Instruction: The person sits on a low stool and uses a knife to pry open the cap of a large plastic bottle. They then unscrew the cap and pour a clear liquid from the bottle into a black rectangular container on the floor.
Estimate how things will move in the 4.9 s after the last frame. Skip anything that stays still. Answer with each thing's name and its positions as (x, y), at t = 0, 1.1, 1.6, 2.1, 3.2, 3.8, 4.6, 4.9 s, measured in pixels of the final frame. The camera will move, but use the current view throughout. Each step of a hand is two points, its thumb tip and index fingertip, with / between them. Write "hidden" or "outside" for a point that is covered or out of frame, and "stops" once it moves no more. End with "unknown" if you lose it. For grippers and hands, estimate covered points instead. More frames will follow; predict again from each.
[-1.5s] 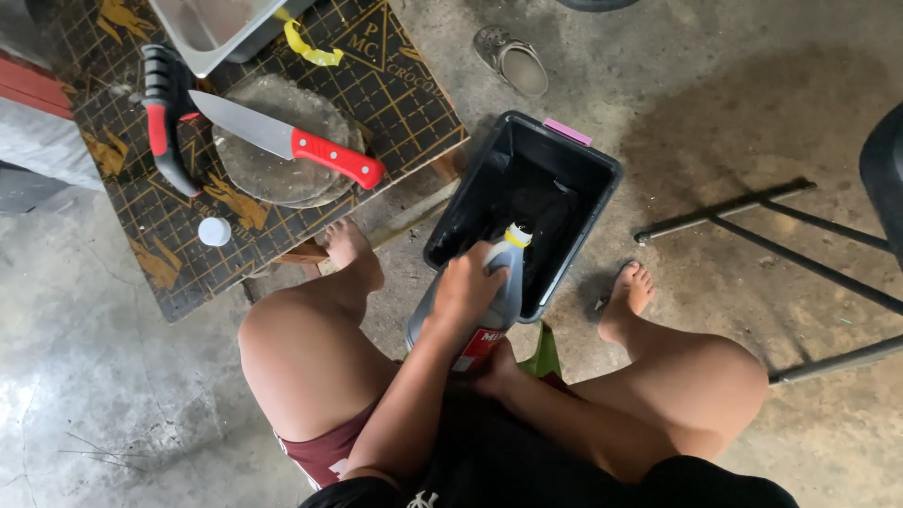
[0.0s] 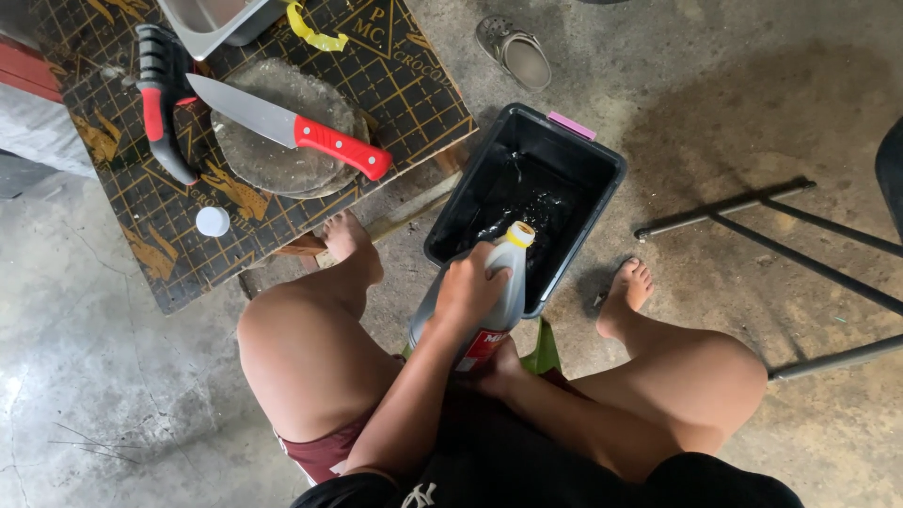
left hand: (505, 272)/(494, 258) (500, 275)/(490, 258) (498, 276)/(487, 261) (500, 279)/(490, 264) (500, 278)/(488, 266) (480, 281)/(473, 260) (419, 313)/(439, 315) (430, 304)/(445, 306)
right hand: (487, 319)/(456, 328) (488, 324)/(462, 329) (486, 334)/(452, 341) (482, 340)/(448, 349) (484, 336)/(451, 353) (494, 305)/(459, 315) (527, 275)/(511, 279) (505, 291)/(491, 312)

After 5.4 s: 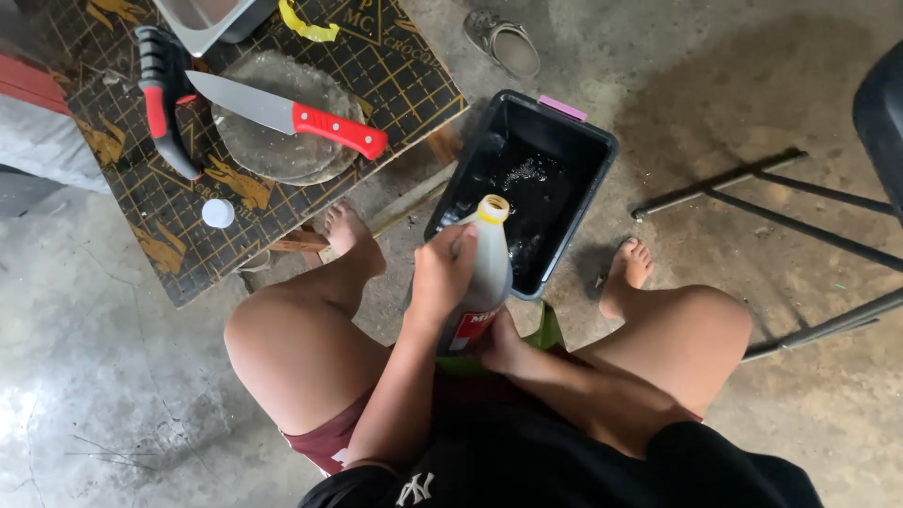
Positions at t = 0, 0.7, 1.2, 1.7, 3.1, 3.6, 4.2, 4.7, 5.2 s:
large plastic jug with red label: (473, 282) (463, 295) (467, 300) (467, 299) (425, 271) (86, 334) outside outside (2, 206)
left hand: (474, 228)/(476, 230) (482, 236)/(479, 242) (477, 236)/(479, 236) (479, 235)/(477, 235) (364, 287)/(374, 306) outside outside outside outside
right hand: (488, 280)/(452, 299) (473, 313)/(441, 336) (477, 316)/(442, 343) (477, 317)/(441, 345) (489, 284)/(491, 255) (495, 278)/(480, 257) (517, 277)/(504, 268) (488, 263)/(474, 259) (469, 262)/(458, 259)

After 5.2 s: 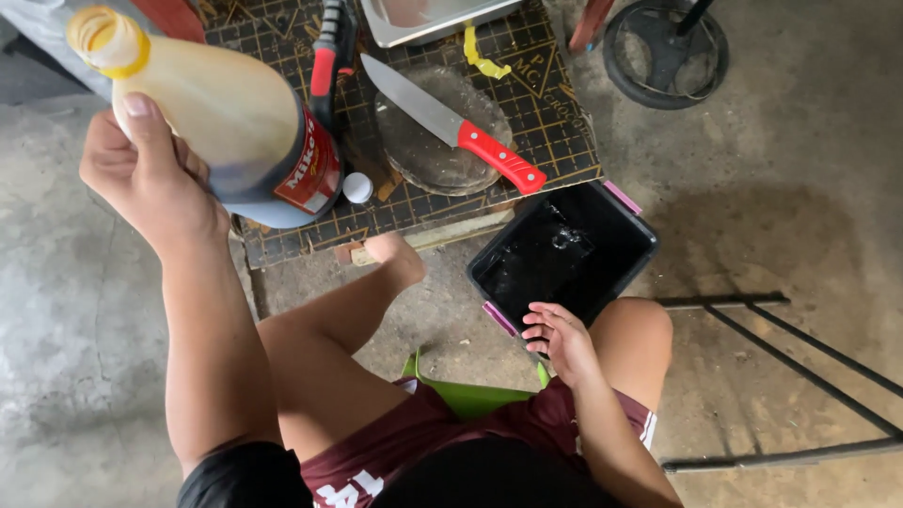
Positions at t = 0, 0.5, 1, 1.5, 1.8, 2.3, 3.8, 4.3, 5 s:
white bottle cap: (357, 188) (357, 188) (370, 197) (378, 200) (108, 57) (87, 23) hidden (106, 45) (94, 30)
left hand: (130, 102)/(153, 154) (350, 214)/(344, 192) (353, 211)/(366, 181) (379, 214)/(364, 195) (144, 84)/(81, 28) (88, 32)/outside unknown

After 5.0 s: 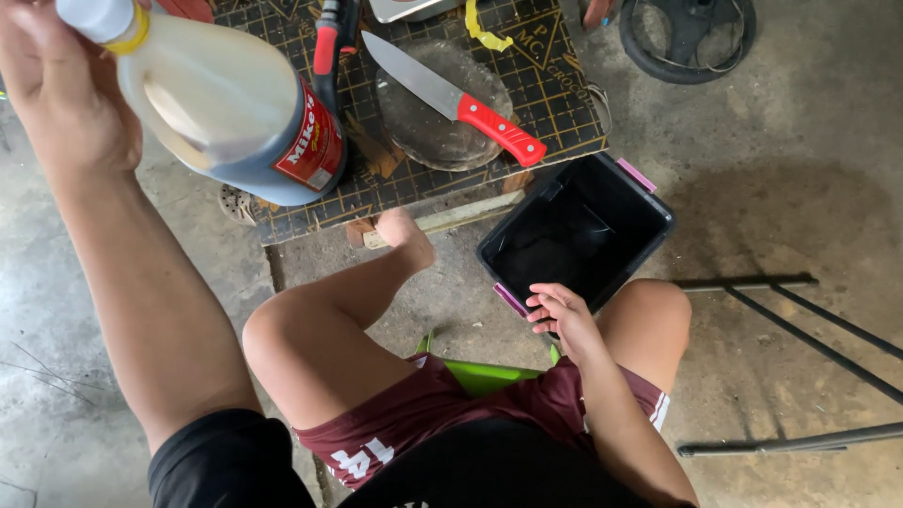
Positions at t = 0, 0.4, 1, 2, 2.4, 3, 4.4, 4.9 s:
large plastic jug with red label: (233, 110) (233, 110) (233, 110) (233, 110) (233, 110) (233, 110) (253, 69) (262, 27)
left hand: (29, 6)/outside (29, 7)/outside (23, 22)/outside (82, 30)/(85, 10) (50, 25)/(135, 3) (93, 34)/(100, 11) (170, 6)/outside unknown
right hand: (540, 298)/(530, 290) (537, 296)/(527, 289) (536, 295)/(525, 288) (536, 299)/(525, 293) (533, 303)/(523, 295) (534, 305)/(522, 296) (530, 312)/(519, 306) (528, 315)/(519, 305)

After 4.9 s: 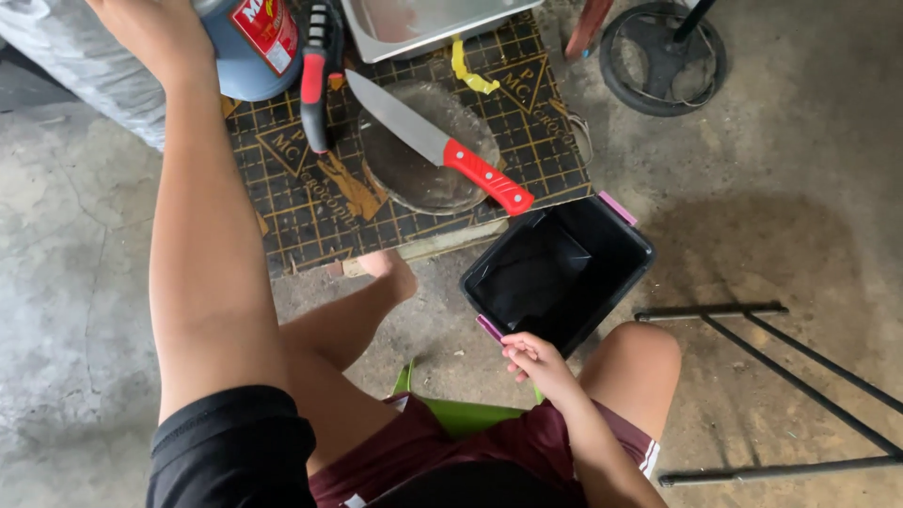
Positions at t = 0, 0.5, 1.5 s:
large plastic jug with red label: (236, 62) (246, 23) (197, 73)
right hand: (511, 353)/(502, 341) (513, 350)/(502, 340) (535, 371)/(526, 357)

